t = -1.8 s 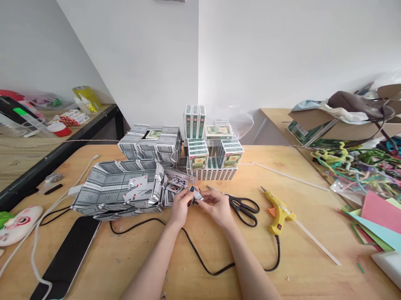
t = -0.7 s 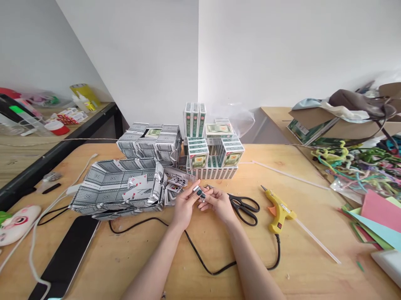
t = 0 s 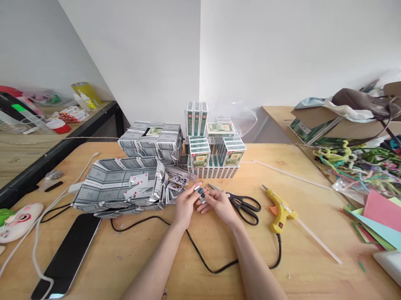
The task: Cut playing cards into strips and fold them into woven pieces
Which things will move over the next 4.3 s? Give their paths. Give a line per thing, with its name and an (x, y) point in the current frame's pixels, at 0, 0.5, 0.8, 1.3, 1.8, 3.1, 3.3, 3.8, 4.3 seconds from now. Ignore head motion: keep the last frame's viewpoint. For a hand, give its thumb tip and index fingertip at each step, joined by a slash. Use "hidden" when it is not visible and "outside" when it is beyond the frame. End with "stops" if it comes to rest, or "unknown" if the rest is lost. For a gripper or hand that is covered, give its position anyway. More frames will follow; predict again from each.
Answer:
small playing card piece: (200, 193) (201, 195) (200, 200) (201, 201) (212, 190) (201, 193) (201, 193) (205, 195) (204, 200)
left hand: (201, 192)/(200, 183) (201, 189)/(205, 187) (202, 191)/(206, 196) (204, 192)/(209, 188) (206, 194)/(209, 188) (200, 190)/(201, 190) (200, 190)/(202, 191) (202, 191)/(206, 192) (204, 192)/(208, 192)
right hand: (204, 195)/(200, 199) (204, 197)/(198, 200) (203, 204)/(199, 206) (200, 204)/(200, 201) (210, 190)/(209, 190) (204, 197)/(203, 196) (204, 195)/(204, 197) (208, 194)/(207, 195) (207, 200)/(202, 200)

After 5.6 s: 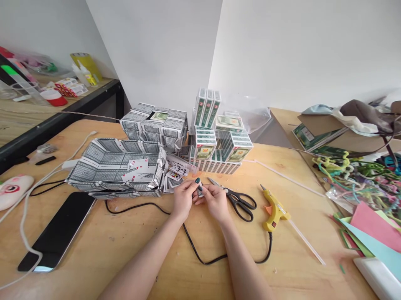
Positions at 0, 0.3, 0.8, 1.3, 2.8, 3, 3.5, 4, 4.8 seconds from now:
left hand: (200, 182)/(200, 187) (199, 182)/(198, 190) (198, 182)/(198, 188) (198, 183)/(197, 191) (198, 180)/(192, 191) (198, 179)/(197, 189) (207, 187)/(201, 191) (202, 185)/(198, 191) (197, 179)/(196, 186)
right hand: (201, 188)/(196, 189) (200, 188)/(195, 190) (199, 191)/(194, 192) (198, 191)/(197, 194) (196, 193)/(193, 201) (200, 189)/(199, 196) (199, 189)/(201, 197) (197, 189)/(197, 196) (195, 192)/(198, 204)

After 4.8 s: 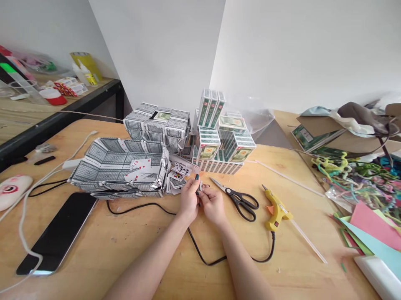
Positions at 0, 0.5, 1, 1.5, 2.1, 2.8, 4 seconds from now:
small playing card piece: (200, 187) (200, 187) (224, 180) (225, 178) (225, 178) (228, 182) (231, 185)
left hand: (200, 179)/(199, 186) (198, 176)/(202, 184) (212, 190)/(217, 180) (217, 191)/(218, 182) (219, 194)/(217, 182) (211, 186)/(213, 184) (210, 184)/(213, 185)
right hand: (199, 192)/(202, 204) (200, 191)/(201, 199) (223, 189)/(229, 186) (222, 188)/(226, 186) (220, 189)/(222, 188) (221, 191)/(224, 196) (226, 196)/(227, 199)

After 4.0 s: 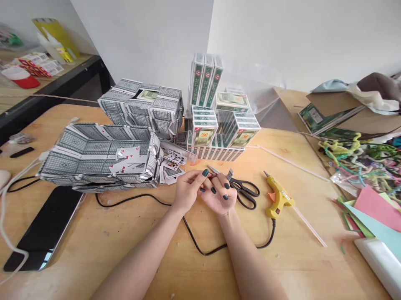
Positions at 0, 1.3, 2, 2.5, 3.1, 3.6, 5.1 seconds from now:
small playing card piece: (230, 174) (231, 174) (236, 173) (228, 172) (202, 174) (197, 176) (191, 172)
left hand: (205, 174)/(210, 175) (212, 181)/(213, 176) (216, 189)/(216, 174) (207, 175)/(209, 175) (203, 173)/(209, 171) (195, 167)/(203, 166) (191, 164)/(196, 160)
right hand: (223, 188)/(225, 189) (224, 185)/(225, 187) (224, 183)/(228, 188) (222, 183)/(223, 185) (201, 178)/(202, 187) (194, 178)/(198, 189) (193, 190)/(192, 194)

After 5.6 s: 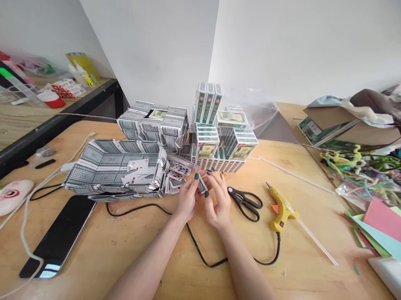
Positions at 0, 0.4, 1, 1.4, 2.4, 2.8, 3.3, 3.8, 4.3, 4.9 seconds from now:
small playing card piece: (202, 185) (199, 183) (195, 181) (193, 179) (188, 179) (186, 179) (187, 177) (180, 170) (186, 183) hidden
left hand: (199, 177)/(204, 173) (195, 179)/(207, 177) (196, 180)/(207, 182) (195, 178)/(200, 179) (208, 197)/(206, 183) (209, 194)/(200, 185) (207, 179)/(203, 181) (194, 162)/(188, 175) (190, 156)/(201, 166) (197, 160)/(207, 169)
right hand: (209, 196)/(207, 177) (197, 199)/(190, 180) (196, 201)/(189, 183) (224, 184)/(229, 170) (232, 205)/(234, 182) (232, 206)/(234, 185) (230, 201)/(234, 186) (217, 199)/(222, 183) (225, 191)/(231, 180) (223, 188)/(231, 183)

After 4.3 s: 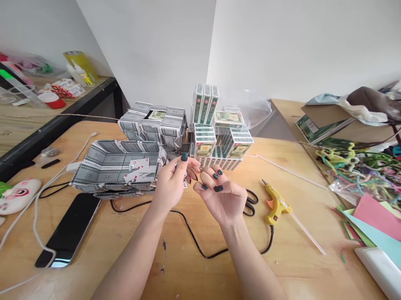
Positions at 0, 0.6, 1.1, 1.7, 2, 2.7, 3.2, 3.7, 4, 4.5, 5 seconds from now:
small playing card piece: (185, 182) hidden hidden hidden hidden (205, 183) (202, 191) (206, 198) (207, 197) (209, 190) (200, 183)
black-handled scissors: (249, 201) (249, 201) (249, 201) (249, 201) (249, 201) (249, 201) (249, 201) (249, 201) (249, 201) (249, 201) (239, 195)
left hand: (188, 157)/(199, 166) (195, 161)/(204, 169) (195, 161)/(204, 170) (195, 161)/(204, 168) (193, 160)/(203, 164) (205, 177)/(200, 192) (204, 187)/(204, 180) (206, 195)/(212, 185) (204, 194)/(207, 194) (206, 193)/(205, 194) (199, 186)/(197, 190)
right hand: (220, 189)/(226, 179) (218, 187)/(226, 181) (218, 188)/(227, 182) (217, 188)/(226, 182) (218, 190)/(225, 181) (202, 185)/(205, 190) (205, 196)/(200, 190) (212, 202)/(207, 200) (215, 200)/(209, 202) (224, 198)/(221, 192) (247, 205)/(242, 193)

